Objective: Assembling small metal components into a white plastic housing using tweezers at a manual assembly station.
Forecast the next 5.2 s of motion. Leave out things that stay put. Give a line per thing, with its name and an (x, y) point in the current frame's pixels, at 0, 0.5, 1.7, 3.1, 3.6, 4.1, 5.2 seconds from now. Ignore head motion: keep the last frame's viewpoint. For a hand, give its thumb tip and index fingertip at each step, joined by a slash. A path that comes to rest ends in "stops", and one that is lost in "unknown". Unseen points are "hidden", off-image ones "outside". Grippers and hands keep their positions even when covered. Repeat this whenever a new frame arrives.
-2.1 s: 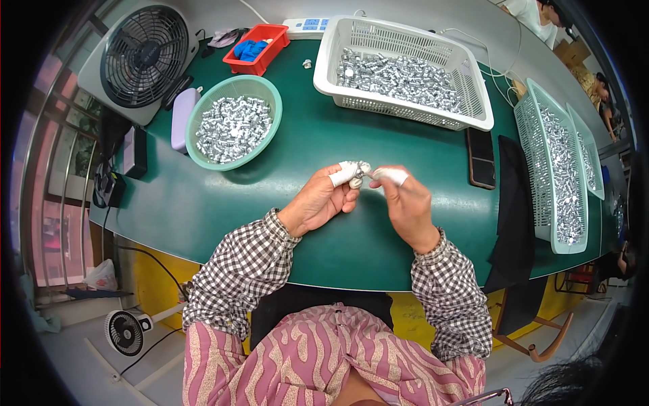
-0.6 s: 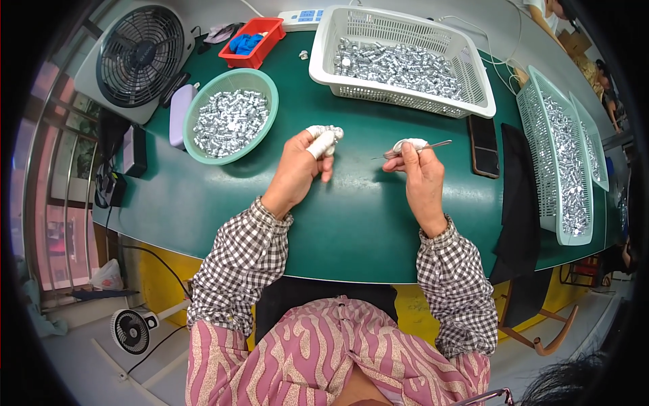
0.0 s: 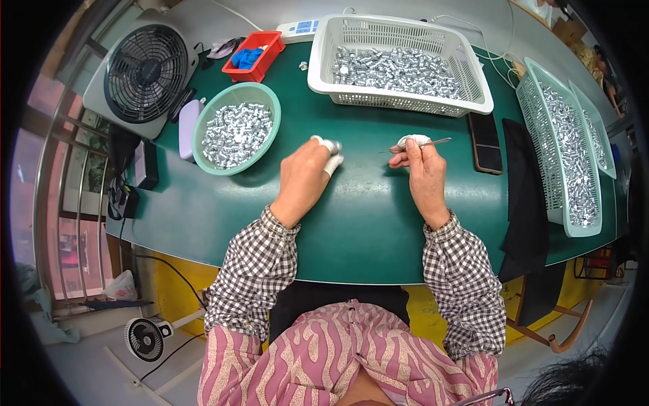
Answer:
thin metal tweezers: (418, 146) (420, 140) (420, 135) (398, 185) (392, 185) (391, 184) (384, 184)
left hand: (336, 152)/(333, 140) (332, 149)/(327, 141) (263, 109)/(262, 105) (349, 166)/(357, 152) (352, 170)/(359, 158) (353, 171)/(361, 160) (332, 152)/(356, 155)
right hand: (409, 143)/(400, 146) (411, 137)/(402, 142) (410, 134)/(404, 141) (383, 174)/(379, 169) (378, 177)/(376, 171) (376, 177)/(375, 172) (372, 179)/(364, 183)

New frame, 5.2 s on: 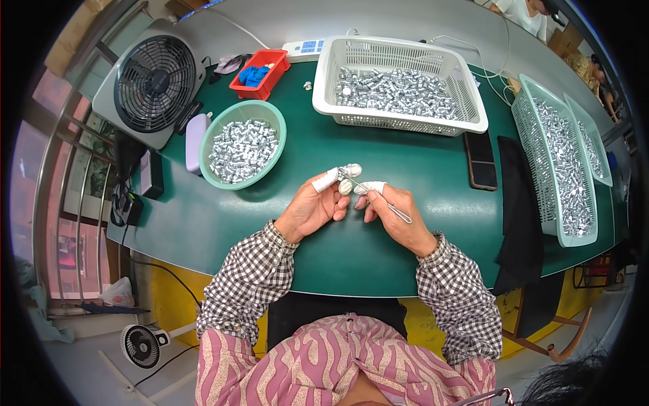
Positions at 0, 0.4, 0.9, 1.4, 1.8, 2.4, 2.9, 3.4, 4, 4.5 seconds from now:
thin metal tweezers: (382, 202) (364, 212) (387, 189) (369, 213) (383, 200) (367, 215) (374, 183) (374, 192) (372, 196) (368, 192)
left hand: (333, 171)/(355, 174) (339, 175)/(355, 184) (344, 176)/(362, 179) (339, 177)/(360, 183) (344, 177)/(364, 179) (341, 179)/(361, 186) (331, 169)/(349, 169) (338, 173)/(356, 170) (346, 179)/(360, 180) (344, 181)/(361, 181)
right hand: (370, 197)/(363, 201) (363, 209)/(372, 212) (363, 196)/(360, 208) (371, 209)/(380, 215) (367, 192)/(359, 209) (363, 215)/(373, 218) (375, 179)/(372, 180) (373, 198)/(373, 194) (368, 202)/(374, 209) (363, 211)/(363, 205)

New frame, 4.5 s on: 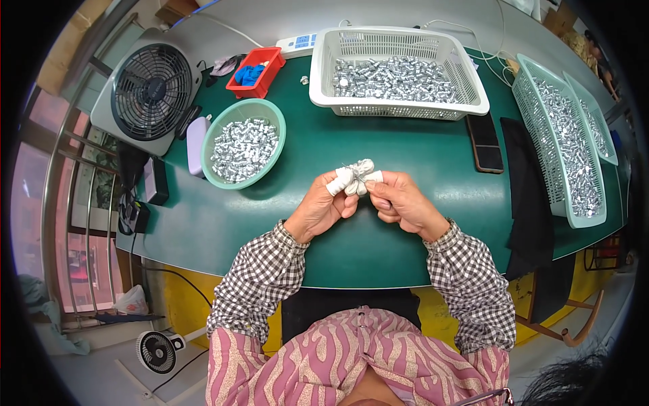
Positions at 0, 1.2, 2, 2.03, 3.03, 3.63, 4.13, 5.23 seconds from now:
thin metal tweezers: (373, 182) (374, 186) (387, 157) (387, 157) (390, 158) (394, 152) (402, 159) (382, 198)
small silver metal part: (356, 172) (358, 173) (340, 160) (339, 159) (329, 161) (332, 167) (329, 161) (344, 173)
left hand: (348, 172)/(366, 172) (352, 172)/(365, 172) (340, 166)/(339, 152) (339, 167)/(338, 153) (334, 173)/(332, 164) (333, 172)/(332, 163) (320, 158)/(334, 156) (338, 168)/(348, 169)
right hand: (370, 202)/(369, 195) (371, 186)/(376, 187) (392, 162)/(392, 160) (392, 162)/(391, 160) (391, 162)/(395, 163) (393, 157)/(391, 148) (397, 157)/(378, 150) (367, 196)/(365, 186)

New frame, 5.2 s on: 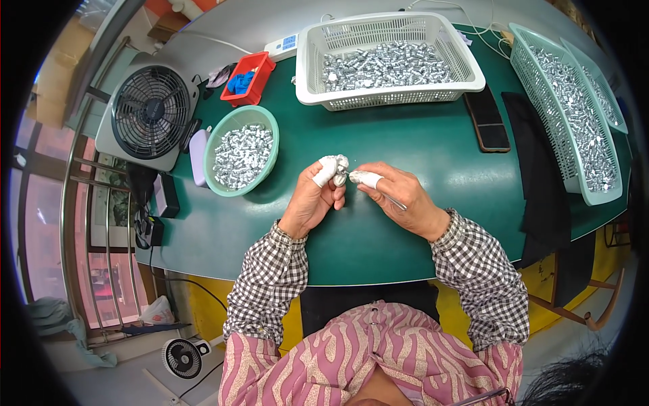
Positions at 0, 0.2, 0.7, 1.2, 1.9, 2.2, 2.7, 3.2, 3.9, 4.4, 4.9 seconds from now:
thin metal tweezers: (379, 191) (390, 176) (391, 171) (385, 181) (407, 144) (407, 140) (408, 138) (408, 142) (393, 183) (390, 183) (389, 187)
small silver metal part: (341, 170) (345, 171) (349, 172) (352, 174) (320, 154) (327, 154) (333, 165) (332, 161) (349, 164) (351, 168) (353, 167)
right hand: (364, 191)/(361, 180) (368, 185)/(365, 176) (372, 175)/(365, 174) (373, 173)/(365, 173) (390, 145)/(381, 159) (393, 138)/(385, 150) (396, 136)/(390, 145) (394, 139)/(388, 149) (376, 177)/(371, 172) stops

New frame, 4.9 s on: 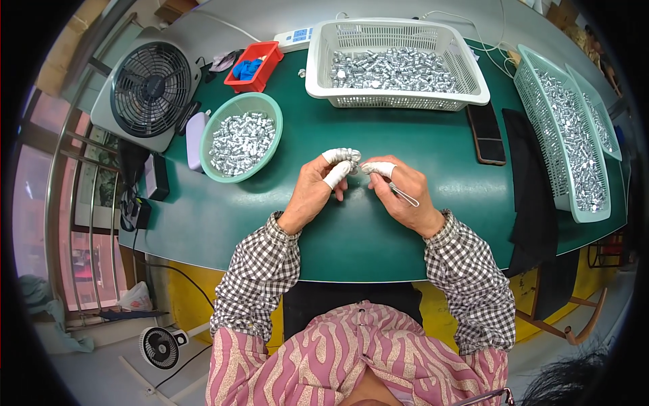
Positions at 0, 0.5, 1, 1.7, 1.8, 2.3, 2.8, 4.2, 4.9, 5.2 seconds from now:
thin metal tweezers: (389, 187) (375, 187) (382, 187) (364, 185) (364, 184) (368, 186) (388, 173) (397, 157) (400, 148) (413, 138)
small silver metal part: (354, 164) (347, 159) (353, 163) (351, 161) (352, 163) (355, 164) (351, 162) (357, 170) (358, 170) (328, 146)
left hand: (350, 168)/(354, 156) (339, 158)/(358, 161) (341, 157)/(361, 160) (341, 157)/(360, 159) (340, 156)/(360, 158) (340, 157)/(360, 159) (340, 159)/(360, 158) (347, 164)/(361, 168) (350, 166)/(359, 164) (324, 147)/(327, 142)
right hand: (374, 179)/(369, 171) (369, 184)/(373, 181) (363, 188)/(374, 191) (368, 192)/(378, 197) (366, 192)/(377, 197) (366, 191)/(378, 194) (375, 171)/(365, 167) (380, 168)/(376, 165) (393, 149)/(385, 157) (407, 137)/(399, 145)

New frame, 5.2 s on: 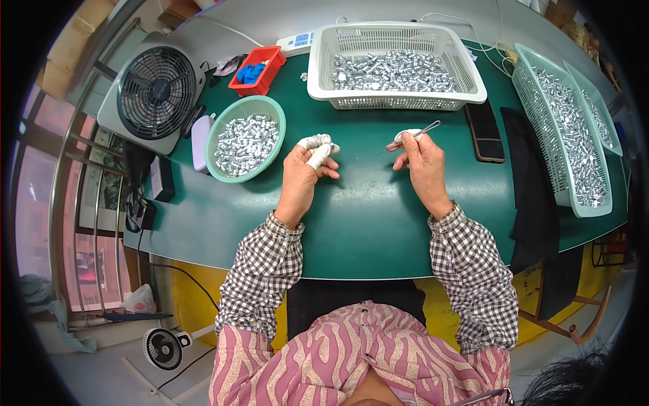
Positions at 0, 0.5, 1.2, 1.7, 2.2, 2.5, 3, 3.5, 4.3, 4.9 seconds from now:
thin metal tweezers: (412, 137) (416, 126) (417, 119) (411, 119) (414, 122) (413, 123) (409, 129) (409, 143) (407, 176) (402, 180)
small silver metal part: (330, 146) (337, 143) (348, 138) hidden hidden hidden hidden hidden hidden hidden
left hand: (326, 147)/(329, 142) (336, 165)/(330, 157) (343, 132)/(355, 133) (362, 67)/(361, 62) (360, 63)/(354, 54) (264, 123)/(263, 111) (263, 130)/(263, 123) (356, 153)/(363, 148) (357, 160)/(369, 150) (365, 167)/(367, 153)
right hand: (405, 136)/(398, 144) (407, 127)/(403, 135) (410, 120)/(406, 129) (409, 118)/(403, 126) (414, 119)/(409, 129) (408, 122)/(403, 132) (403, 129)/(399, 138) (399, 145)/(398, 148) (397, 172)/(391, 166) (391, 174)/(385, 169)

